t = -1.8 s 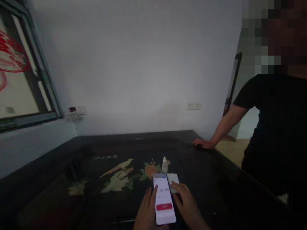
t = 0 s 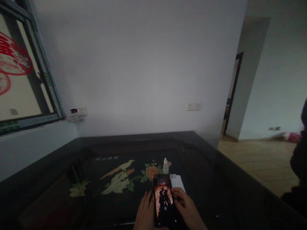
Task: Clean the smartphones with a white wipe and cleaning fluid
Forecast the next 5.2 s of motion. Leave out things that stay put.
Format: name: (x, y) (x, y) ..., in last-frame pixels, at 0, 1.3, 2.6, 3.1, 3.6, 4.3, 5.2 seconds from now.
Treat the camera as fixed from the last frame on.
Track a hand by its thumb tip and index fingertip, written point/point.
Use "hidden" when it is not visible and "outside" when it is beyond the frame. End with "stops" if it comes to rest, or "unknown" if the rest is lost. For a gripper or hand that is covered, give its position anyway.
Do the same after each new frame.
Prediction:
black smartphone: (165, 200) (163, 199) (160, 200) (159, 203) (158, 205) (155, 209) (157, 210)
left hand: outside/(155, 194) (155, 204)/(155, 192) (151, 194)/(155, 186) (150, 193)/(152, 192) (150, 193)/(150, 199) (147, 194)/(146, 201) (149, 196)/(147, 203)
right hand: (174, 201)/(169, 193) (171, 192)/(168, 189) (176, 200)/(167, 192) (174, 206)/(165, 193) (174, 209)/(163, 195) (172, 212)/(161, 198) (174, 215)/(163, 203)

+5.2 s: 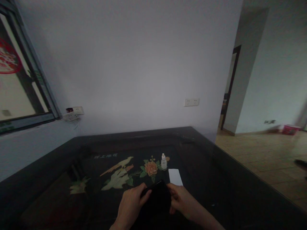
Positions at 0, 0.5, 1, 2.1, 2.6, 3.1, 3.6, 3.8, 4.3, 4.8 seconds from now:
black smartphone: (155, 203) (155, 205) (158, 210) (158, 213) (162, 203) (153, 191) (141, 191) (142, 190) (143, 186) (140, 190)
black phone case: hidden hidden hidden hidden (171, 201) (172, 197) (179, 199) (175, 197) (163, 193) (163, 192)
left hand: (148, 190)/(146, 196) (148, 189)/(146, 197) (152, 197)/(151, 201) (154, 202)/(153, 205) outside/(162, 186) (158, 207)/(150, 174) (144, 189)/(132, 170) (145, 189)/(135, 170) (142, 189)/(138, 168) (145, 194)/(140, 172)
right hand: (171, 206)/(161, 196) (170, 206)/(161, 195) (170, 196)/(163, 190) (168, 205)/(160, 199) (171, 186)/(166, 186) (172, 188)/(166, 181) (177, 175)/(177, 175) (172, 177)/(168, 175) (165, 177)/(158, 177) (164, 176)/(158, 176)

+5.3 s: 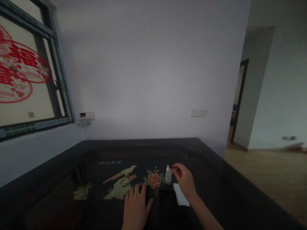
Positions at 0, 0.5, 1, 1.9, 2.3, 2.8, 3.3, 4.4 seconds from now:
white dropper cap: (168, 168) (167, 169) (166, 169) (185, 180) (182, 181) (183, 169) (169, 163) (166, 168)
left hand: (147, 199)/(146, 184) (167, 180)/(165, 175) (167, 179)/(166, 176) (163, 177)/(161, 166) (162, 190)/(165, 187) (161, 185)/(163, 181) (166, 180)/(165, 172) (166, 181)/(165, 176)
right hand: (174, 170)/(172, 169) (167, 172)/(165, 169) (166, 170)/(165, 171) (185, 175)/(184, 178) (181, 177)/(181, 182) (184, 166)/(183, 168) (169, 160)/(168, 162) (166, 172)/(163, 167)

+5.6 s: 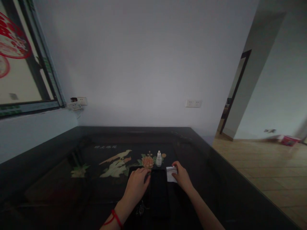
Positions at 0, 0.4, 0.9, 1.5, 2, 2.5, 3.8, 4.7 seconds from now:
black phone case: (160, 192) (160, 192) (160, 192) (158, 192) (157, 189) (154, 183) (148, 174) (153, 180)
white wipe: (172, 174) (172, 174) (171, 173) (174, 171) (170, 171) (170, 159) (145, 187) (157, 170)
left hand: (147, 177)/(151, 173) (146, 175)/(149, 171) (147, 178)/(148, 175) (153, 187)/(149, 188) (150, 180)/(149, 178) (153, 176)/(152, 167) (144, 167)/(152, 169) (149, 170)/(156, 170)
right hand: (176, 174)/(172, 167) (175, 175)/(172, 166) (175, 173)/(172, 166) (177, 170)/(171, 165) (173, 171)/(169, 167) (175, 163)/(169, 156) (150, 194)/(140, 189) (161, 173)/(155, 170)

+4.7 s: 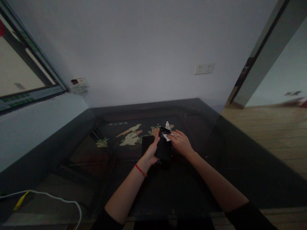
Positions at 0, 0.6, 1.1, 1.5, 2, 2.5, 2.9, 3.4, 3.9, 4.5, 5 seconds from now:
black phone case: (164, 144) (166, 146) (167, 147) (165, 144) (166, 145) (167, 145) (163, 143) (162, 142) (158, 139) (157, 139) (163, 143)
white wipe: (167, 137) (170, 135) (169, 132) (166, 139) (168, 135) (169, 131) (162, 141) (161, 142) (158, 145) (162, 144) (165, 138)
left hand: (160, 137)/(166, 137) (162, 138)/(169, 140) (164, 139)/(164, 136) (161, 138)/(164, 137) (163, 139)/(163, 136) (164, 139)/(162, 133) (156, 136)/(165, 137) (157, 136)/(164, 138) (153, 134)/(159, 134) (153, 136)/(150, 131) (159, 137)/(157, 133)
right hand: (171, 139)/(165, 137) (173, 138)/(168, 136) (174, 136)/(169, 132) (170, 142)/(163, 140) (171, 139)/(166, 136) (172, 136)/(167, 132) (165, 146)/(157, 143) (166, 146)/(158, 143) (164, 148)/(156, 145) (167, 146)/(161, 145) (169, 141)/(163, 139)

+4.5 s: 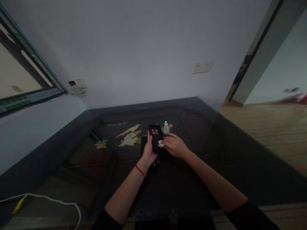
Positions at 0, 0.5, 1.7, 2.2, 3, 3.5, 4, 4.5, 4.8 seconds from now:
black phone case: (156, 139) (162, 143) (159, 141) (165, 147) (161, 141) (155, 138) (162, 143) (161, 142) (163, 145)
white wipe: (161, 144) (164, 138) (159, 144) (165, 132) (158, 143) (160, 150) (166, 136) (165, 138) (168, 135)
left hand: (152, 136)/(149, 131) (158, 137)/(156, 133) (154, 135)/(160, 134) (160, 136)/(166, 135) (154, 134)/(163, 136) (151, 134)/(147, 129) (160, 137)/(158, 131) (159, 137)/(156, 130) (161, 138)/(159, 131)
right hand: (166, 146)/(160, 145) (168, 141)/(162, 139) (163, 149)/(155, 147) (171, 135)/(164, 132) (161, 146)/(155, 144) (166, 150)/(160, 151) (171, 138)/(165, 136) (170, 140)/(164, 139) (172, 138)/(167, 137)

